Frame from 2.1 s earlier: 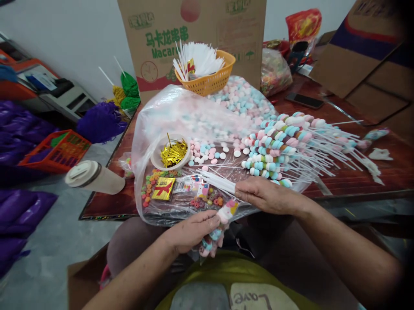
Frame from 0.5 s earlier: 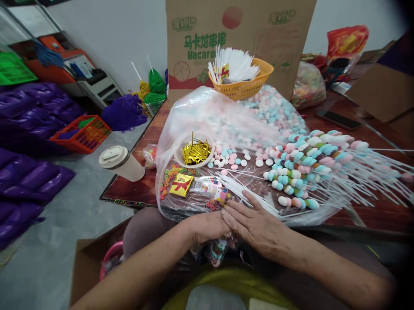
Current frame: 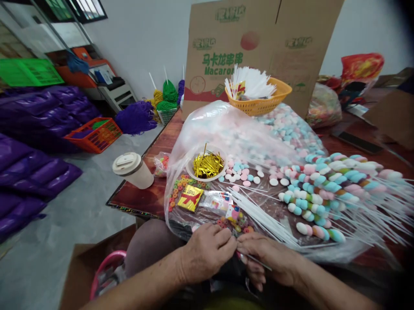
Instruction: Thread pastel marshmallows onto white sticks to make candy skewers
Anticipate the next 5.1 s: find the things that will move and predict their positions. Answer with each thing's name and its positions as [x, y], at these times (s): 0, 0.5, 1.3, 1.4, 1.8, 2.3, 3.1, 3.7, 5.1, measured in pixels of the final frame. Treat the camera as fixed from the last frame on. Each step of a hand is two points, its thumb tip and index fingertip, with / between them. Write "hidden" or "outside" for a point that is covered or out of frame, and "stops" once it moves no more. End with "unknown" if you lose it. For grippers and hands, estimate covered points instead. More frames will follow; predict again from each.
wrapped marshmallow skewer: [232, 254] [186, 231] [199, 226] [209, 228] [237, 250] [247, 257] [249, 243] [239, 221] hidden
gold twist tie: hidden hidden [220, 181] [217, 202] [243, 222] [251, 234] [251, 225] [251, 233] hidden
left hand: [231, 248]/[235, 250] [192, 208]/[194, 213] [206, 200]/[204, 201] [215, 204]/[212, 207] [246, 223]/[244, 229] [253, 235]/[248, 238] [254, 229]/[241, 217] [210, 205]/[239, 212] [229, 210]/[226, 205]
right hand: [238, 243]/[244, 256] [193, 158]/[194, 155] [220, 182]/[217, 186] [225, 205]/[223, 212] [248, 219]/[248, 222] [256, 234]/[250, 231] [270, 234]/[264, 240] [253, 235]/[255, 250] unknown

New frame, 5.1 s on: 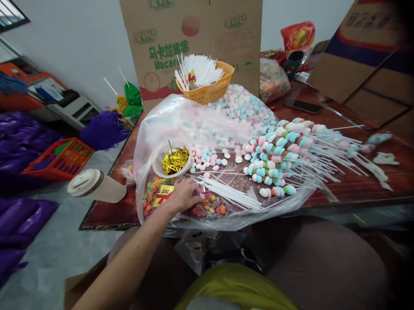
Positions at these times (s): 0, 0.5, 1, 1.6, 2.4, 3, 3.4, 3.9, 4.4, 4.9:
pastel marshmallow skewer: [278, 191] [278, 191] [278, 191] [278, 191] [257, 213] [244, 216] [237, 216] [234, 220] [225, 239] [215, 240]
clear printed candy wrapper: [196, 191] [208, 192] [232, 209] [236, 205] [233, 212] [241, 217] [233, 217] [237, 220] [225, 238] [214, 240]
left hand: [201, 199]/[198, 194] [209, 193]/[207, 194] [234, 212]/[229, 210] [223, 209]/[228, 212] [237, 218]/[235, 203] [260, 248]/[252, 194] [237, 244]/[230, 233] [250, 240]/[248, 233] [231, 228]/[234, 239] [225, 221]/[226, 236]

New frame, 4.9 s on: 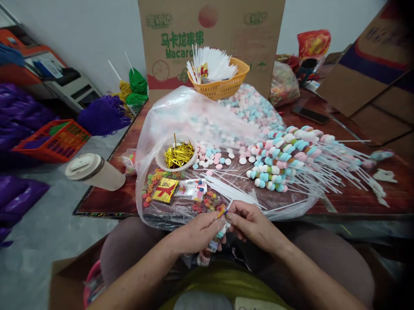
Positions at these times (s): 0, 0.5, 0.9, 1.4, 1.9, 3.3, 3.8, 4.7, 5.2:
pastel marshmallow skewer: [215, 237] [190, 242] [171, 225] [152, 209] [160, 209] [210, 240] [206, 234] [214, 247] [210, 231]
clear printed candy wrapper: [215, 237] [185, 245] [164, 226] [144, 208] [151, 211] [210, 244] [206, 238] [213, 251] [210, 236]
gold twist tie: hidden hidden hidden hidden hidden [215, 222] [216, 210] [219, 223] [211, 206]
left hand: [229, 220]/[228, 234] [208, 225]/[204, 229] [181, 220]/[178, 226] [147, 194]/[154, 198] [152, 190]/[158, 196] [215, 227]/[220, 223] [218, 208]/[211, 207] [221, 222]/[223, 220] [214, 205]/[203, 204]
right hand: [225, 215]/[229, 223] [209, 228]/[199, 221] [184, 218]/[185, 221] [176, 159]/[176, 161] [158, 157]/[166, 162] [218, 229]/[213, 241] [219, 205]/[220, 210] [222, 227]/[210, 220] [219, 210]/[218, 219]

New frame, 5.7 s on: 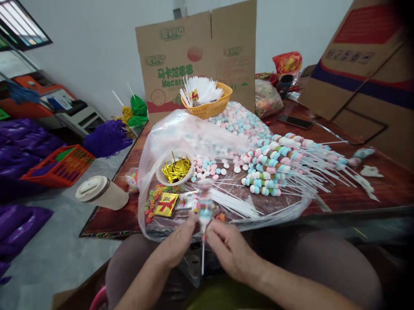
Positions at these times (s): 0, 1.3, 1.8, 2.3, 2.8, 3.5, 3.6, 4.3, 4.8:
pastel marshmallow skewer: [265, 191] [265, 191] [265, 191] [265, 191] [265, 191] [261, 193] [258, 201] [231, 222] [224, 222]
clear printed candy wrapper: [188, 201] [195, 196] [232, 214] [245, 214] [243, 209] [226, 200] [222, 203] [228, 222] [224, 220]
left hand: [185, 204]/[211, 216] [196, 195]/[199, 197] [228, 222]/[227, 222] [241, 220]/[236, 226] [234, 212]/[232, 220] [212, 207]/[217, 205] [213, 205]/[215, 208] [244, 235]/[235, 224] [223, 238]/[221, 221]
right hand: [212, 218]/[218, 232] [282, 208]/[279, 202] [238, 212]/[237, 215] [250, 200]/[261, 216] [255, 194]/[260, 209] [301, 200]/[288, 194] [304, 203]/[286, 199] [260, 218]/[255, 221] [253, 215]/[249, 219]

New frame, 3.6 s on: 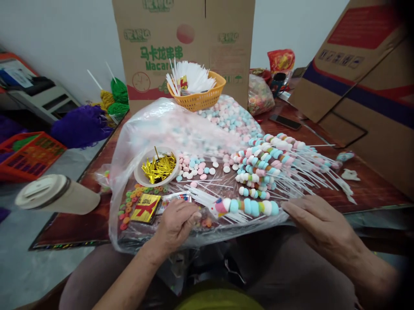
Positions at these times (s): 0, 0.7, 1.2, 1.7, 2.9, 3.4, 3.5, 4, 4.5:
pastel marshmallow skewer: [248, 208] [218, 230] [210, 230] [206, 231] [201, 242] [180, 260] [176, 262] hidden hidden
clear printed candy wrapper: [208, 212] [215, 231] [210, 231] [206, 233] [199, 246] [173, 264] [167, 267] hidden hidden
left hand: [197, 216]/[200, 218] [231, 247]/[221, 233] [208, 253]/[207, 231] [219, 253]/[217, 237] [210, 234]/[212, 238] [195, 231]/[193, 249] unknown
right hand: [297, 213]/[279, 209] [249, 227]/[243, 230] [242, 225]/[237, 228] [230, 228]/[225, 234] [213, 222]/[213, 228] [204, 215]/[201, 215] [193, 237]/[179, 230] [174, 222]/[180, 235] [153, 174]/[157, 174]

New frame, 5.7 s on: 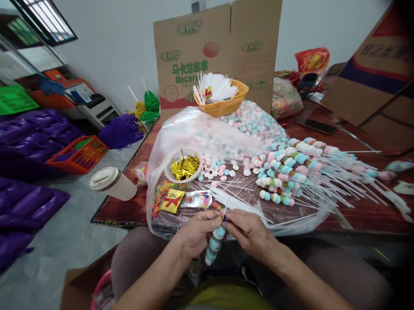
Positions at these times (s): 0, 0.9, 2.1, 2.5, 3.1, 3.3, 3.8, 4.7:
pastel marshmallow skewer: [215, 241] [192, 224] hidden [318, 223] hidden hidden hidden hidden
clear printed candy wrapper: [215, 243] [192, 224] hidden [318, 223] hidden hidden hidden hidden
clear printed candy wrapper: [197, 200] [197, 200] [197, 200] [197, 200] [202, 198] [202, 202] [200, 205] [237, 218]
gold twist tie: [221, 220] [212, 229] hidden hidden hidden hidden hidden hidden
left hand: [224, 220]/[226, 224] [158, 190]/[195, 193] unknown
right hand: [225, 224]/[218, 221] [221, 230]/[220, 237] unknown

